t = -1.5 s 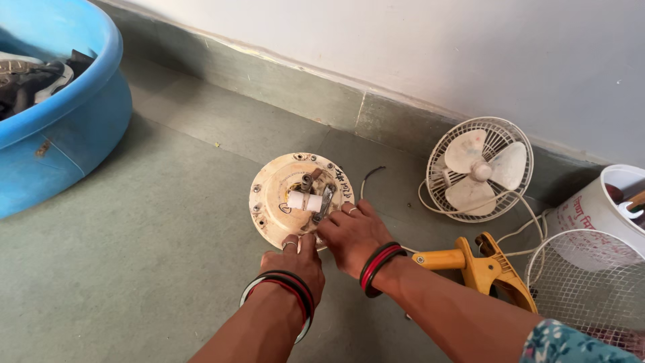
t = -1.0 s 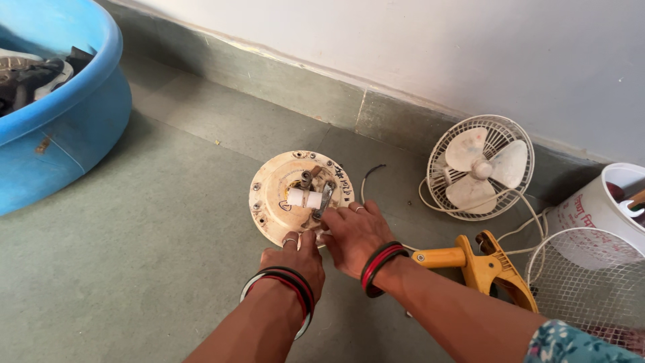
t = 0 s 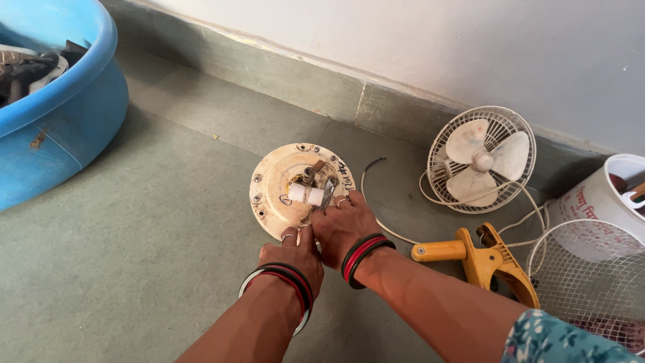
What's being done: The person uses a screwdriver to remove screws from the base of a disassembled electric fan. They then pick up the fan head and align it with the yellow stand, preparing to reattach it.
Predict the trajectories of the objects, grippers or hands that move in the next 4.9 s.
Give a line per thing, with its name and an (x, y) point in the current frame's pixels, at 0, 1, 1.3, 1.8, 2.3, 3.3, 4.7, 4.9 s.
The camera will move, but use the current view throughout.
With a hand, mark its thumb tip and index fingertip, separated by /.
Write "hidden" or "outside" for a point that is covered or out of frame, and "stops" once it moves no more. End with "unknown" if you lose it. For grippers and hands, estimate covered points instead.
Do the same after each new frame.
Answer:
round cream fan motor housing: (301, 193) (297, 191) (298, 190) (289, 196) (289, 196) (292, 200) (281, 196) (282, 196)
small dark screw: hidden hidden hidden (341, 241) (341, 241) hidden (333, 211) (329, 208)
left hand: (308, 272)/(308, 247) (306, 318)/(315, 258) (310, 314)/(318, 239) (286, 307)/(299, 268) (322, 298)/(317, 277) (275, 291)/(280, 233) (289, 311)/(306, 223) (286, 298)/(307, 218)
right hand: (323, 238)/(326, 227) (317, 225)/(337, 223) (314, 219)/(337, 221) (347, 201)/(350, 209) (370, 256)/(350, 244) (358, 272)/(348, 254) (338, 211)/(333, 206) (334, 209)/(330, 202)

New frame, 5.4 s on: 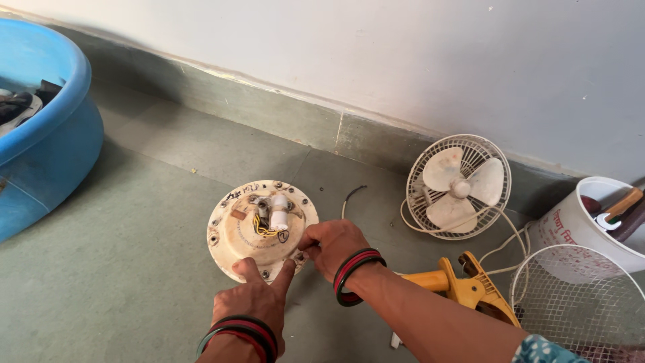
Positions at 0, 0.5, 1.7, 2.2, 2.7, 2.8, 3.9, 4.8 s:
round cream fan motor housing: (262, 231) (265, 231) (265, 231) (267, 231) (268, 231) (268, 231) (252, 231) (248, 231)
left hand: (262, 345)/(284, 259) (263, 351)/(285, 259) (267, 342)/(285, 259) (266, 341)/(287, 255) (265, 353)/(285, 259) (263, 352)/(285, 259) (287, 336)/(301, 277) (262, 338)/(269, 266)
right hand: (313, 253)/(305, 249) (308, 256)/(306, 255) (302, 259)/(304, 254) (304, 255)/(311, 252) (305, 263)/(300, 254) (303, 262)/(301, 256) (288, 232)/(291, 226) (298, 250)/(295, 246)

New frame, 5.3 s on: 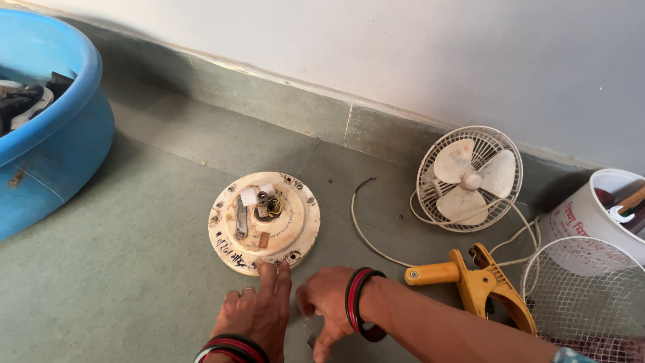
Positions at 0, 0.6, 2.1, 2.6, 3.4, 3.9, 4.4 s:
left hand: (267, 346)/(277, 265) (267, 328)/(278, 269) (284, 324)/(279, 315) (287, 256)/(281, 259) (264, 281)/(279, 254) stops
right hand: (324, 358)/(315, 313) (293, 354)/(298, 331) (292, 331)/(294, 323) (295, 250)/(296, 249) (299, 258)/(298, 250) (302, 251)/(299, 245) (299, 264)/(299, 253)

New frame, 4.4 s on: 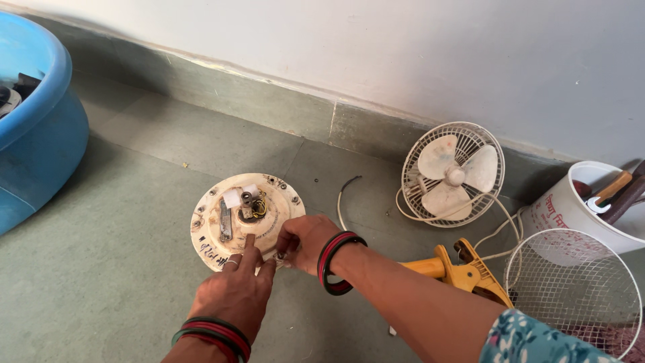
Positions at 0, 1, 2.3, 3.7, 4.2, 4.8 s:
round cream fan motor housing: (248, 223) (249, 219) (268, 226) (272, 236) (265, 242) (250, 249)
small dark screw: (279, 255) hidden (310, 229) (300, 253) hidden hidden
left hand: (252, 285)/(268, 256) (235, 280)/(240, 268) (228, 297)/(244, 263) (230, 301)/(245, 261) (250, 335)/(281, 282) outside/(280, 286)
right hand: (285, 264)/(284, 253) (273, 230)/(279, 229) (313, 226)/(314, 225) (307, 254)/(306, 251) (310, 282)/(309, 278) (302, 270)/(311, 267)

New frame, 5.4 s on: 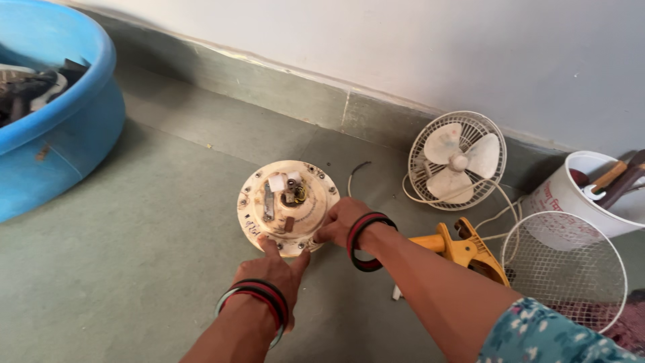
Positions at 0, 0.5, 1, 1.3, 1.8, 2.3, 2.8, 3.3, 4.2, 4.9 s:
long black-handled tool: (500, 305) (500, 305) (500, 305) (500, 305) (500, 305) (500, 305) (500, 305) (500, 305) (500, 305) (497, 357)
left hand: (281, 333)/(304, 250) (273, 335)/(304, 246) (276, 326)/(304, 249) (277, 327)/(304, 248) (281, 321)/(285, 275) (269, 303)/(294, 232) (266, 306)/(296, 238) (265, 303)/(292, 233) (334, 301)/(343, 267) (412, 321)/(413, 309)
right hand: (319, 241)/(328, 236) (311, 248)/(319, 238) (310, 246)/(321, 235) (309, 245)/(329, 234) (316, 227)/(327, 217) (305, 232)/(322, 224) (308, 226)/(317, 233) (310, 240)/(321, 234) (410, 275)/(407, 270) (461, 361)/(439, 342)

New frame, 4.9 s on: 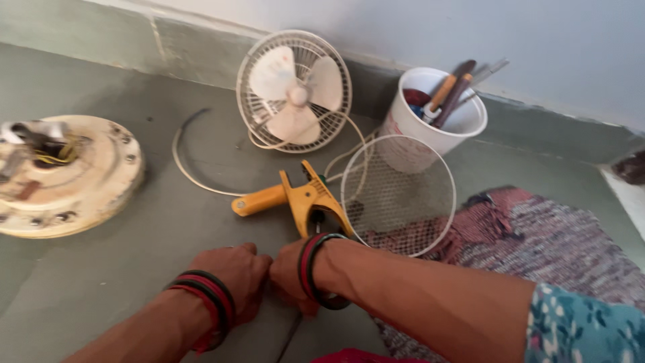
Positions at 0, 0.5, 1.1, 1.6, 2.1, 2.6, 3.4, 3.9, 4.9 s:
round cream fan motor housing: (58, 175) (58, 175) (58, 175) (58, 175) (58, 175) (58, 175) (94, 177) (79, 171) (73, 173)
green-handled screwdriver: (322, 183) (322, 183) (320, 192) (318, 199) (216, 259) (103, 130) (7, 137) (21, 143) (63, 146)
long black-handled tool: (296, 325) (248, 280) (342, 300) (299, 235) stops
left hand: (254, 292)/(260, 276) (254, 261)/(257, 270) (276, 259)/(281, 255) (296, 242)/(304, 243) (238, 251)/(235, 270) (106, 142)/(101, 123) (7, 278)/(50, 234) (25, 272)/(75, 230) (62, 259)/(88, 215)
right hand: (313, 316)/(297, 301) (279, 277)/(276, 266) (317, 270)/(315, 255) (309, 269)/(312, 268) (194, 348)/(229, 335) (49, 109)/(80, 84) outside outside (3, 135)/outside

